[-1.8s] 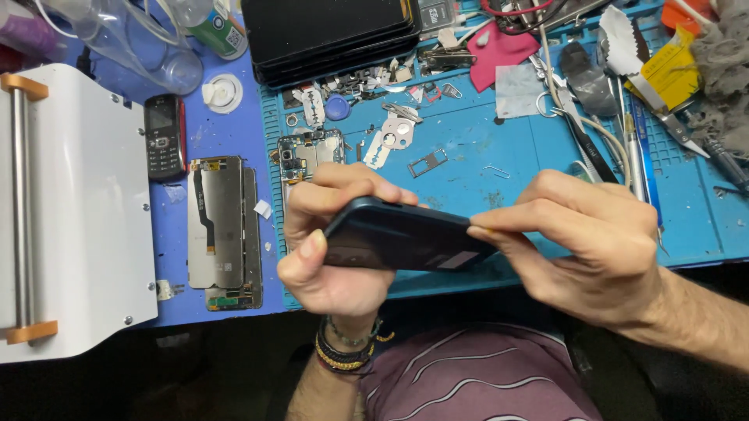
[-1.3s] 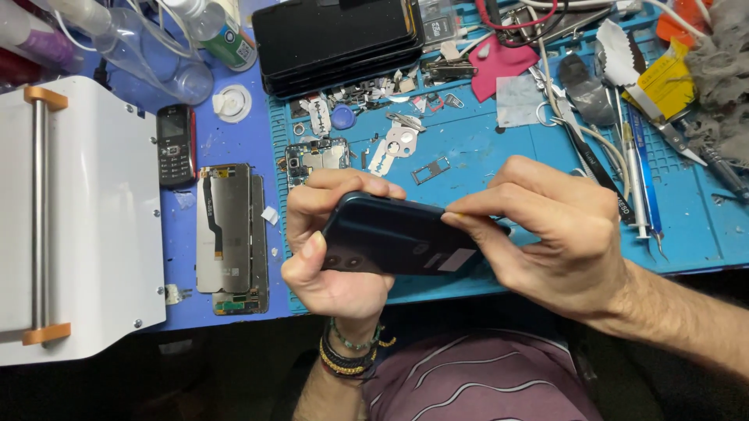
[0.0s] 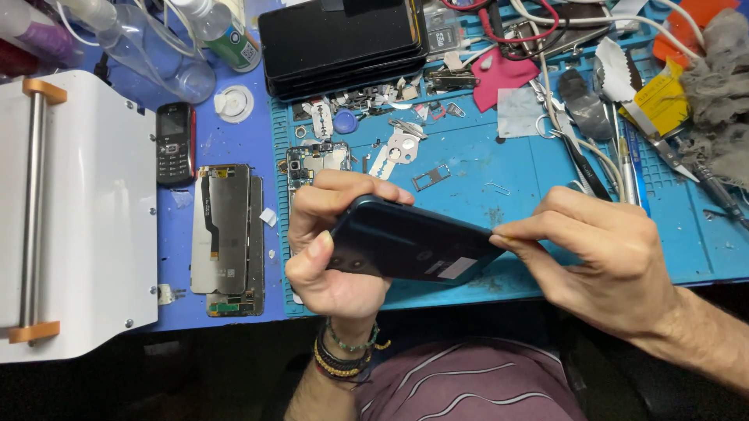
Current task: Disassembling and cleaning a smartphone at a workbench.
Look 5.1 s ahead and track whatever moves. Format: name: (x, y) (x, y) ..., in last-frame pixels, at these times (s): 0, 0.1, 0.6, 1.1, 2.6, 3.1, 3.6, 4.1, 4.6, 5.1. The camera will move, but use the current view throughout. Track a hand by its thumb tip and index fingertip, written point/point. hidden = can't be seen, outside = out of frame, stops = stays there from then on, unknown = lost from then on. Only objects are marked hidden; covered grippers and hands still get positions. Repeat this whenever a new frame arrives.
dark blue smartphone: (412, 243) (410, 244) (413, 242) (408, 245) (411, 257) (391, 239) (396, 235) (390, 236) (398, 235) (397, 228)
razor blade with yellow edge: (496, 234) (487, 236) (468, 219) (432, 209) (495, 231) (516, 216) (536, 201) stops
thin gray metal pry tool: (583, 104) (583, 104) (583, 104) (583, 104) (583, 104) (583, 104) (583, 104) (596, 90) (714, 86) (635, 155)
left hand: (333, 246)/(363, 208) (330, 243)/(364, 205) (334, 240)/(367, 205) (332, 243)/(364, 211) (327, 253)/(361, 216) (299, 246)/(327, 185) (305, 244)/(328, 180) (303, 246)/(326, 182) (308, 241)/(332, 177) (312, 239)/(333, 174)
right hand: (482, 234)/(481, 224) (482, 233)/(481, 223) (474, 225)/(472, 218) (435, 215)/(439, 210) (503, 247)/(495, 237) (520, 230)/(506, 194) (615, 166)/(604, 146) (598, 117)/(617, 67) outside (676, 136)/(660, 118)

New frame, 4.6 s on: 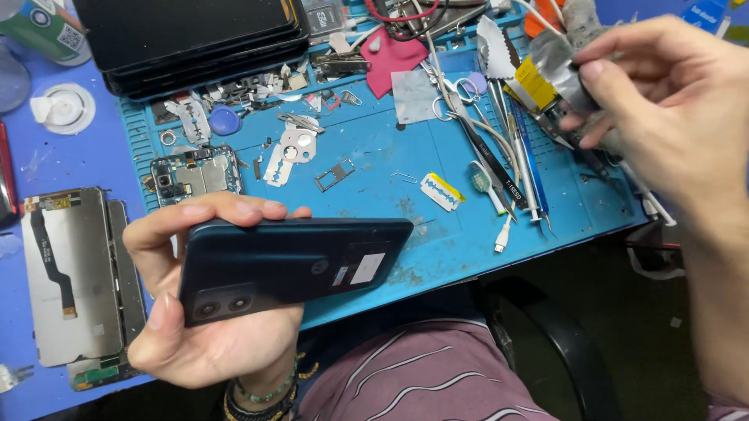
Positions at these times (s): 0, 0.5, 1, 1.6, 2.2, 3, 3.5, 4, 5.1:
dark blue smartphone: (293, 265) (290, 259) (279, 263) (279, 268) (258, 264) (253, 271) (253, 279) (253, 279) (254, 288)
thin gray metal pry tool: (564, 72) (510, 143) (451, 219) (389, 217) (347, 240) (354, 241) (348, 246) (355, 241) (320, 249)
left hand: (173, 301)/(193, 212) (177, 297)/(193, 208) (174, 303)/(196, 218) (157, 330)/(218, 227) (164, 323)/(232, 236) (158, 334)/(231, 240) (160, 341)/(237, 248) (157, 343)/(233, 246) (175, 309)/(240, 244)
right hand: (589, 64)/(592, 51) (541, 121)/(527, 106) (426, 203)/(440, 195) (432, 211)/(398, 204) (384, 249)/(379, 237) (389, 247)/(380, 229) (387, 242)/(376, 233) (390, 239)/(377, 225) (359, 233)/(350, 234)

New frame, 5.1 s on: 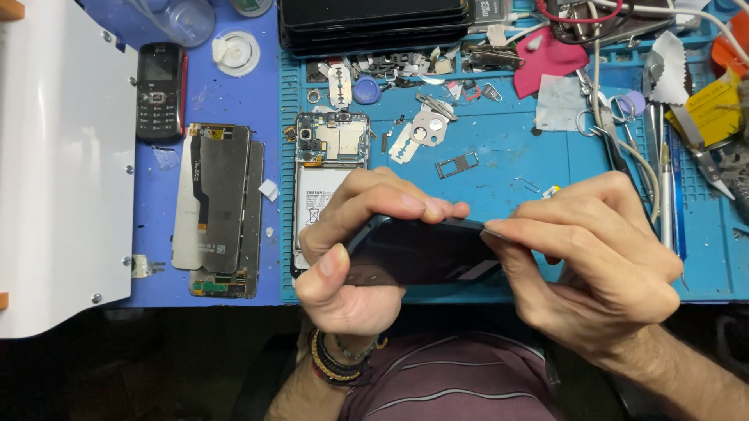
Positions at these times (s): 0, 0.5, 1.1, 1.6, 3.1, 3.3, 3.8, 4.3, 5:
dark blue smartphone: (419, 251) (419, 258) (422, 261) (433, 258) (417, 251) (416, 252) (413, 251) (418, 250) (429, 245)
thin gray metal pry tool: (494, 234) (457, 232) (466, 232) (517, 239) (478, 217) (464, 211) (449, 214) (458, 223) (508, 235)
left hand: (345, 248)/(416, 206) (346, 259)/(424, 212) (339, 256)/(419, 201) (343, 247)/(419, 198) (336, 246)/(418, 186) (339, 249)/(421, 185) (341, 249)/(424, 182) (345, 248)/(426, 185) (344, 233)/(421, 177)
right hand: (496, 227)/(497, 226) (451, 223)/(457, 223) (468, 238)/(465, 226) (517, 249)/(519, 236) (460, 228)/(463, 203) (475, 210)/(457, 177) (460, 212)/(451, 202) (480, 207)/(463, 205) (525, 230)/(517, 225)

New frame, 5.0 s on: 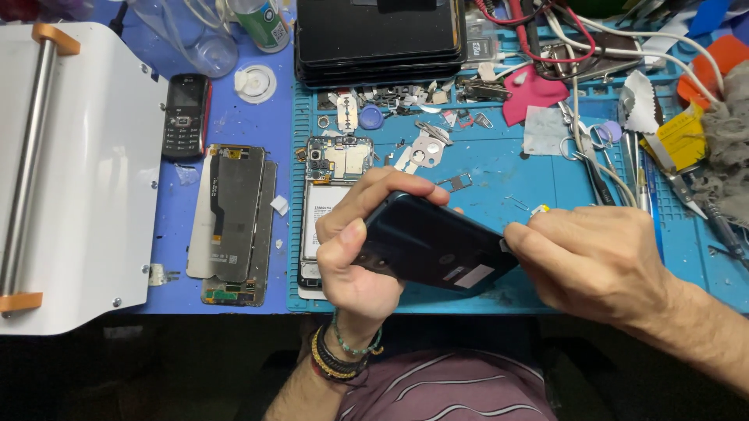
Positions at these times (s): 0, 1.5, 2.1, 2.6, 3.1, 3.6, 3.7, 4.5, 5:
dark blue smartphone: (435, 244) (428, 249) (436, 241) (435, 237) (436, 244) (433, 245) (434, 245) (421, 253) (438, 257)
thin gray metal pry tool: (506, 244) (479, 235) (524, 242) (525, 233) (506, 240) (493, 235) (486, 232) (433, 213) (485, 239)
left hand: (360, 232)/(428, 185) (367, 245)/(438, 190) (358, 229)/(417, 179) (356, 222)/(417, 172) (356, 226)/(422, 178) (352, 226)/(423, 180) (362, 227)/(433, 183) (369, 244)/(440, 187) (371, 248)/(443, 192)
right hand: (521, 240)/(513, 235) (495, 223)/(487, 226) (516, 246)/(514, 196) (525, 236)/(522, 222) (527, 245)/(518, 230) (504, 227)/(502, 229) (497, 227)/(494, 225) (443, 206)/(441, 203) (498, 234)/(497, 230)

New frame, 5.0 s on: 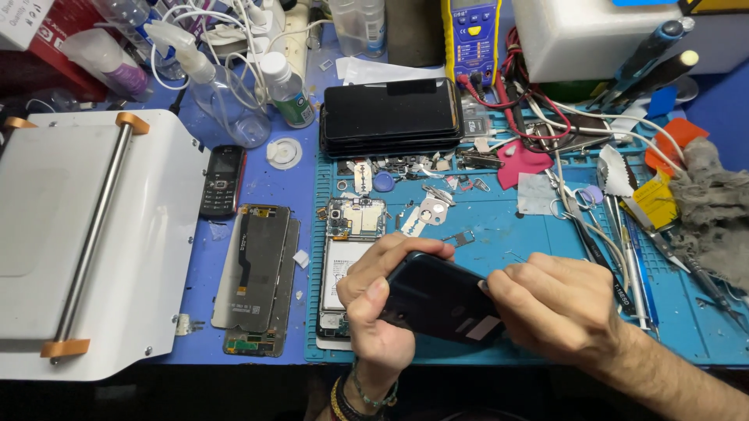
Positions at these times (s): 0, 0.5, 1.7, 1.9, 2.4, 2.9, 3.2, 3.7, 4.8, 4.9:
dark blue smartphone: (442, 299) (443, 297) (436, 302) (434, 299) (432, 298) (430, 301) (430, 297) (438, 297) (459, 296) (460, 297)
thin gray metal pry tool: (483, 287) (505, 296) (451, 271) (468, 279) (469, 281) (435, 266) (454, 271) (474, 284) (529, 310) (533, 312)
right hand: (495, 282)/(493, 278) (516, 293)/(511, 288) (458, 269)/(458, 262) (473, 268)/(476, 272) (475, 271)/(476, 275) (442, 256)/(443, 256) (463, 260)/(464, 265) (481, 270)/(485, 278) (544, 304)/(536, 303) (548, 306)/(537, 304)

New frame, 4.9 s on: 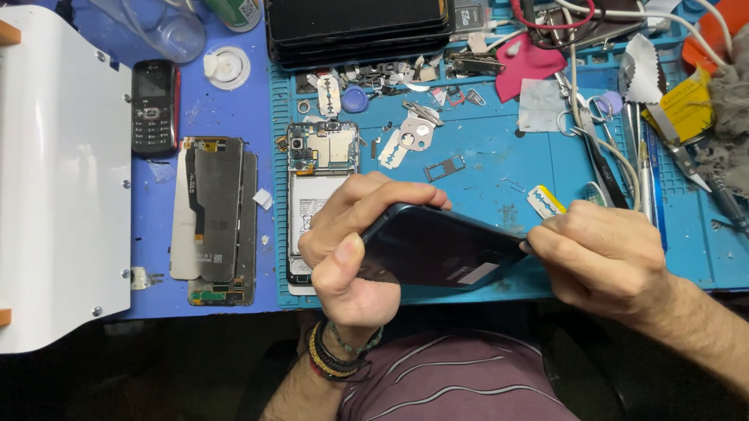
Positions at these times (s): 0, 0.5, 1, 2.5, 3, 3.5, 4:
dark blue smartphone: (438, 247) (432, 247) (431, 250) (409, 261) (416, 268) (440, 257) (460, 250)
thin gray metal pry tool: (525, 247) (520, 247) (521, 249) (420, 209) (424, 217) (475, 238) (523, 241)
left hand: (361, 246)/(431, 193) (353, 241)/(417, 185) (352, 246)/(419, 191) (357, 253)/(426, 188) (373, 275)/(435, 194) (373, 264)/(431, 200) (384, 248)/(434, 191)
right hand: (543, 239)/(532, 239) (545, 246)/(527, 240) (545, 249)/(528, 241) (425, 198)/(426, 199) (432, 208)/(429, 209) (481, 226)/(482, 226) (544, 232)/(531, 232)

